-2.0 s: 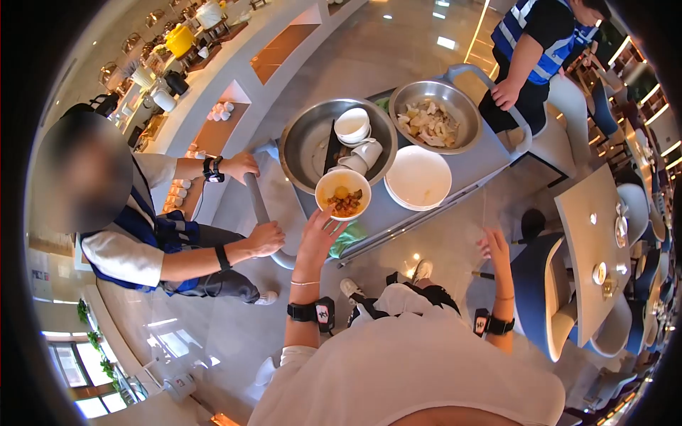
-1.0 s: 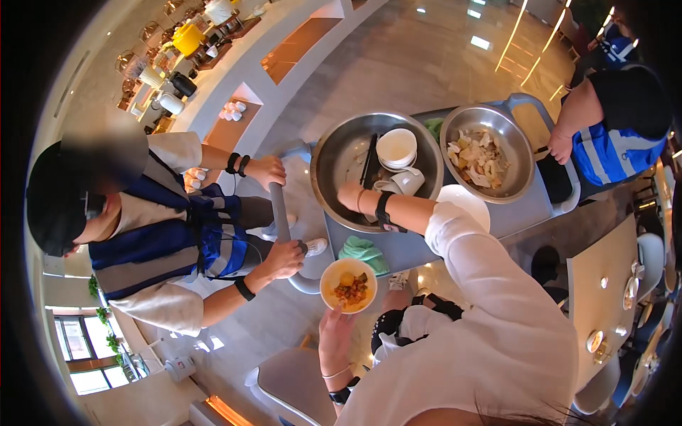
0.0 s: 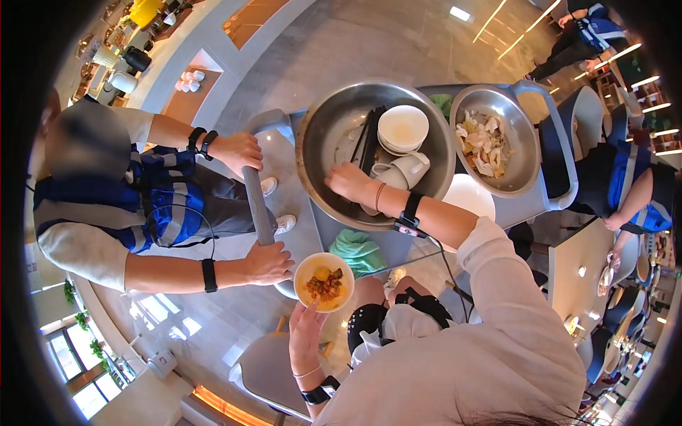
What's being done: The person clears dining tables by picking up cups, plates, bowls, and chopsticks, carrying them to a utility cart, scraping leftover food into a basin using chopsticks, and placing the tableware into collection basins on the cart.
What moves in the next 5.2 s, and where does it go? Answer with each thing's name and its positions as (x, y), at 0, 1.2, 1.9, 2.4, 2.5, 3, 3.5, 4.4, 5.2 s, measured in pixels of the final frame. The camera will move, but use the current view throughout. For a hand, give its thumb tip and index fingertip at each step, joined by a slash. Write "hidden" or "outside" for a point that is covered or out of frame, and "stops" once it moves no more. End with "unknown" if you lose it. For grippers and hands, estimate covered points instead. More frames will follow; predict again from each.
small white bowl with orange sauce: (324, 282) (332, 264) (400, 219) (503, 137) (514, 140) (515, 139) (508, 140) (502, 136) (516, 145)
pair of black chopsticks: (356, 151) (345, 154) (453, 119) (540, 186) (540, 187) (522, 169) (524, 168) (527, 179) (526, 184)
left hand: (311, 306)/(314, 290) (317, 287)/(320, 272) (378, 237)/(380, 218) (499, 130)/(485, 116) (511, 131)/(497, 116) (515, 131)/(505, 117) (508, 131)/(495, 118) (498, 126)/(492, 115) (516, 138)/(510, 119)
right hand: (336, 187)/(339, 186) (357, 137)/(353, 134) (452, 130)/(455, 122) (546, 217)/(545, 199) (544, 208)/(544, 190) (525, 191)/(525, 174) (523, 184)/(525, 168) (527, 195)/(530, 182) (526, 207)/(528, 194)

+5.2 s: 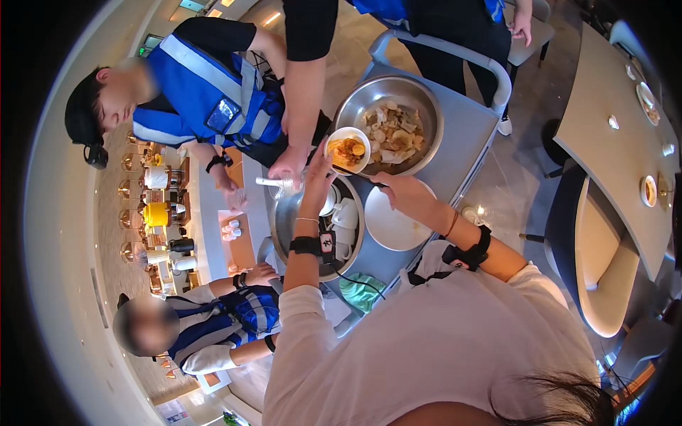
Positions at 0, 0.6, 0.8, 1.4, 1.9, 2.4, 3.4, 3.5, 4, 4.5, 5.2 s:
small white bowl with orange sauce: (347, 150) (356, 148) (356, 148) (368, 158) (364, 146) (366, 133) (373, 131) (370, 130) (365, 139) stops
pair of black chopsticks: (364, 178) (373, 175) (382, 164) (390, 168) (393, 167) (400, 153) (392, 156) (403, 154) (400, 154) (405, 158) (421, 131)
left hand: (330, 157)/(326, 141) (336, 151)/(336, 140) (336, 150)/(338, 141) (348, 156)/(349, 150) (357, 147)/(348, 131) (362, 135)/(354, 116) (365, 121)/(359, 113) (364, 121)/(357, 114) (358, 129)/(352, 127) (356, 131)/(351, 128) (356, 135)/(357, 123)
right hand: (388, 189)/(380, 179) (392, 186)/(386, 173) (402, 180)/(392, 168) (405, 180)/(395, 169) (409, 182)/(401, 170) (413, 171)/(413, 163) (410, 174)/(412, 168) (415, 173)/(418, 167) (415, 172)/(417, 167) (420, 175)/(421, 168) (428, 137)/(414, 132)

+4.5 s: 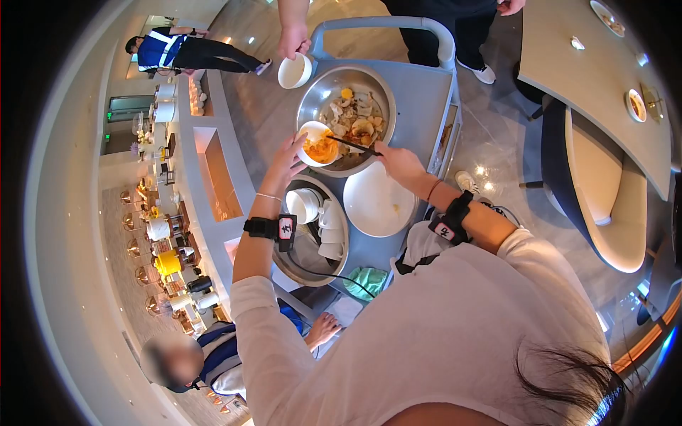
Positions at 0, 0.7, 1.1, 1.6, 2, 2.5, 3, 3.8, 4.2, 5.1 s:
small white bowl with orange sauce: (318, 144) (317, 144) (315, 148) (313, 147) (311, 149) (309, 155) (309, 140) (299, 113) (296, 116) (303, 147)
pair of black chopsticks: (359, 147) (361, 116) (356, 115) (355, 111) (361, 116) (355, 118) (365, 121) (364, 97) (367, 101) (354, 149)
left hand: (303, 137)/(302, 134) (300, 142)/(302, 129) (299, 142)/(300, 129) (300, 141)/(299, 128) (298, 142)/(298, 131) (294, 147)/(296, 136) (299, 140)/(292, 123) (292, 117)/(281, 97) (292, 118)/(279, 96) (305, 160)/(282, 153)
right hand: (379, 159)/(378, 152) (371, 119)/(355, 119) (367, 117)/(351, 115) (365, 114)/(347, 111) (370, 117)/(353, 114) (363, 123)/(351, 118) (372, 122)/(365, 115) (378, 100)/(377, 92) (380, 101)/(378, 94) (375, 155)/(377, 148)

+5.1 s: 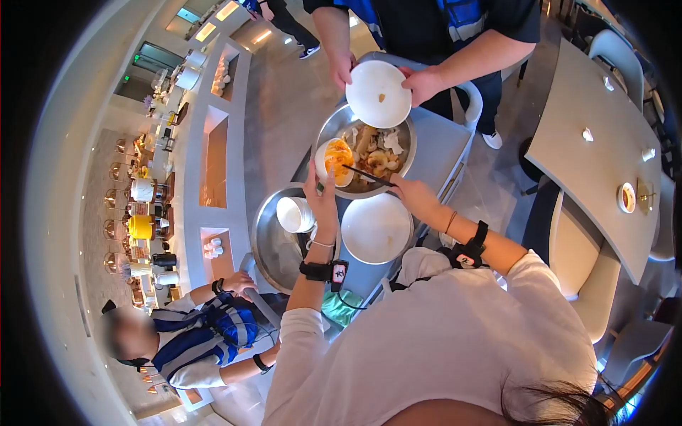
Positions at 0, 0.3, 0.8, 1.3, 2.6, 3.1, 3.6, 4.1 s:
small white bowl with orange sauce: (335, 162) (336, 167) (342, 165) (344, 159) (346, 164) (346, 176) (299, 273) (283, 226)
pair of black chopsticks: (376, 179) (378, 186) (373, 182) (366, 179) (384, 166) (388, 169) (405, 195) (356, 246)
left hand: (332, 174)/(313, 160) (334, 176)/(317, 164) (335, 172)/(322, 161) (327, 168)/(320, 156) (339, 166)/(329, 158) (337, 177)/(330, 175) (291, 287)/(298, 277) (270, 234)/(277, 229)
right hand: (393, 190)/(396, 184) (394, 196)/(396, 190) (394, 193)/(394, 187) (386, 192)/(389, 186) (404, 183)/(402, 178) (406, 182)/(407, 176) (416, 210)/(421, 202) (372, 261)/(375, 252)

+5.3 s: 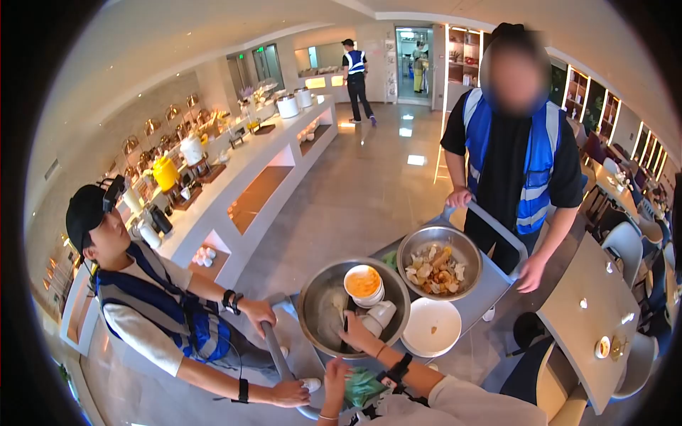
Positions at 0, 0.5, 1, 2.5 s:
left hand: (342, 363)/(341, 358) (411, 369)/(414, 365) (462, 423)/(459, 418) (521, 384)/(519, 384)
right hand: (342, 329)/(348, 312) (450, 361)/(451, 352) outside unknown

